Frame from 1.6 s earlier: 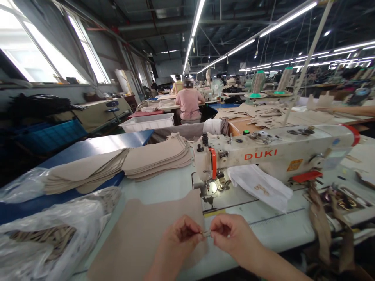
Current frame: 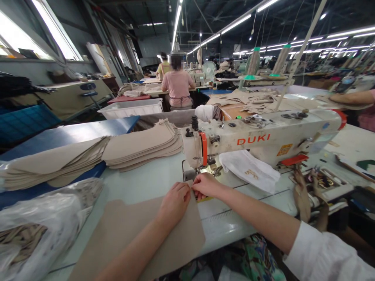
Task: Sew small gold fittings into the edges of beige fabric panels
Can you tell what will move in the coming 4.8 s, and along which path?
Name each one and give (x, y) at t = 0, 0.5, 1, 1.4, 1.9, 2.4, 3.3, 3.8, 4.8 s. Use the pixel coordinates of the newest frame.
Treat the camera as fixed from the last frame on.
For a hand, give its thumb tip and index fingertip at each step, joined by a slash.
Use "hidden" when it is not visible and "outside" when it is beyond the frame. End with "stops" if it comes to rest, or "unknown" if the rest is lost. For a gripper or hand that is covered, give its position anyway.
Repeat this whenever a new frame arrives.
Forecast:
beige fabric panel: (141, 237) (143, 230) (147, 224) (149, 222) (153, 217) (153, 217) (147, 224) (149, 217) (169, 188)
left hand: (188, 191)/(192, 196) (188, 191)/(191, 196) (189, 191)/(192, 195) (189, 191)/(192, 194) (190, 189)/(193, 192) (191, 189)/(193, 193) (190, 191)/(194, 192) (192, 190)/(195, 193) (199, 174)/(201, 178)
right hand: (193, 188)/(193, 192) (203, 218)/(199, 215) (198, 219)/(195, 214) (201, 221)/(200, 218) (195, 215)/(194, 214) (194, 215)/(194, 214) (194, 202)/(192, 199) (195, 201)/(194, 199) (203, 185)/(200, 185)

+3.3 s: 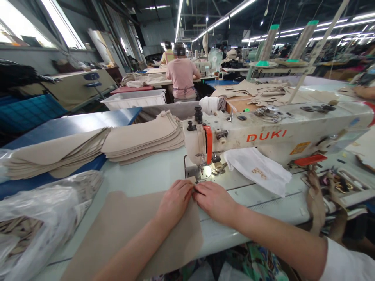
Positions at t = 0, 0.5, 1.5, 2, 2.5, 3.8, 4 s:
beige fabric panel: (139, 232) (141, 229) (157, 207) stops
left hand: (191, 189)/(196, 190) (194, 187)/(197, 191) (202, 171)/(204, 175) (201, 173)/(203, 176) (199, 180)/(203, 174) (198, 177)/(202, 172) (198, 176)/(201, 172)
right hand: (196, 199)/(193, 196) (197, 199)/(196, 197) (205, 182)/(203, 181) (205, 185)/(202, 183) (204, 191)/(202, 189) (204, 187)/(202, 186) (204, 186)/(202, 185)

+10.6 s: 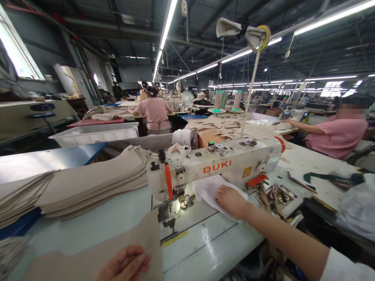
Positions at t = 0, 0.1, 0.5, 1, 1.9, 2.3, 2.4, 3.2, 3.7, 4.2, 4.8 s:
small gold ring: hidden hidden hidden (204, 206) (169, 248) (171, 247) (171, 248) (164, 265) (159, 279) (160, 275) (162, 273)
short beige fabric strip: hidden hidden hidden (161, 260) (164, 253) (168, 252) (168, 252) (163, 270) outside (164, 271) (166, 269)
right hand: (218, 199)/(219, 203) (218, 200)/(218, 204) (219, 197)/(216, 204) (203, 209)/(204, 210) (171, 246)/(171, 245) (171, 250)/(173, 254) (171, 252)/(172, 257) (162, 268)/(167, 263) outside/(160, 280) (170, 275)/(170, 280) (169, 271)/(168, 271)

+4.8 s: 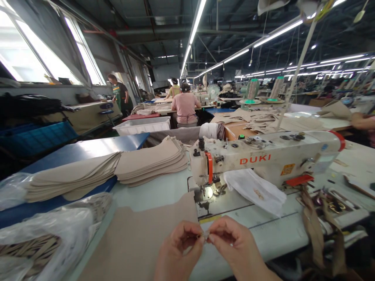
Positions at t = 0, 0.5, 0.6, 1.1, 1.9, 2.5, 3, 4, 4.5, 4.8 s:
beige fabric panel: (138, 240) (138, 240) (138, 240) (141, 242) (150, 251) (149, 254) (149, 252) (148, 248) stops
small gold ring: (204, 238) (205, 239) (205, 239) (205, 226) hidden hidden hidden hidden hidden hidden
short beige fabric strip: (207, 237) (207, 237) (207, 237) (208, 226) hidden hidden hidden hidden hidden hidden
left hand: (204, 237)/(199, 237) (203, 239)/(198, 238) (203, 238)/(198, 238) (188, 210)/(190, 201) (195, 209)/(198, 212) (196, 209)/(199, 213) stops
right hand: (210, 238)/(209, 238) (209, 236)/(206, 241) (210, 237)/(207, 243) (211, 231)/(210, 232) (200, 210)/(199, 210) (207, 212)/(205, 215) (202, 231)/(203, 228) (201, 232)/(199, 230) (200, 231)/(199, 230) (201, 223)/(199, 221)

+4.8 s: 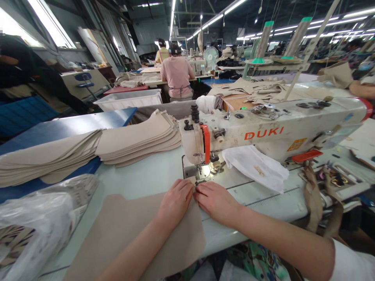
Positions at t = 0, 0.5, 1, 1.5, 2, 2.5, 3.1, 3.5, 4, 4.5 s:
beige fabric panel: (139, 233) (139, 233) (145, 227) (154, 209) (154, 207) (155, 210) (154, 213) (154, 212) (153, 207) (153, 211)
left hand: (193, 188)/(196, 191) (192, 189)/(196, 190) (196, 185)/(199, 186) (200, 174)/(203, 175) (200, 173)/(202, 174) (199, 173)/(202, 176) (198, 181)/(201, 174) (198, 182)/(201, 174) (198, 179)/(200, 173) (198, 178)/(201, 172)
right hand: (196, 202)/(194, 199) (196, 200)/(194, 198) (199, 196)/(198, 193) (204, 184)/(201, 182) (204, 181)/(201, 181) (204, 184)/(201, 182) (204, 190)/(201, 187) (203, 188)/(201, 186) (202, 184)/(201, 184) (202, 185)/(201, 184)

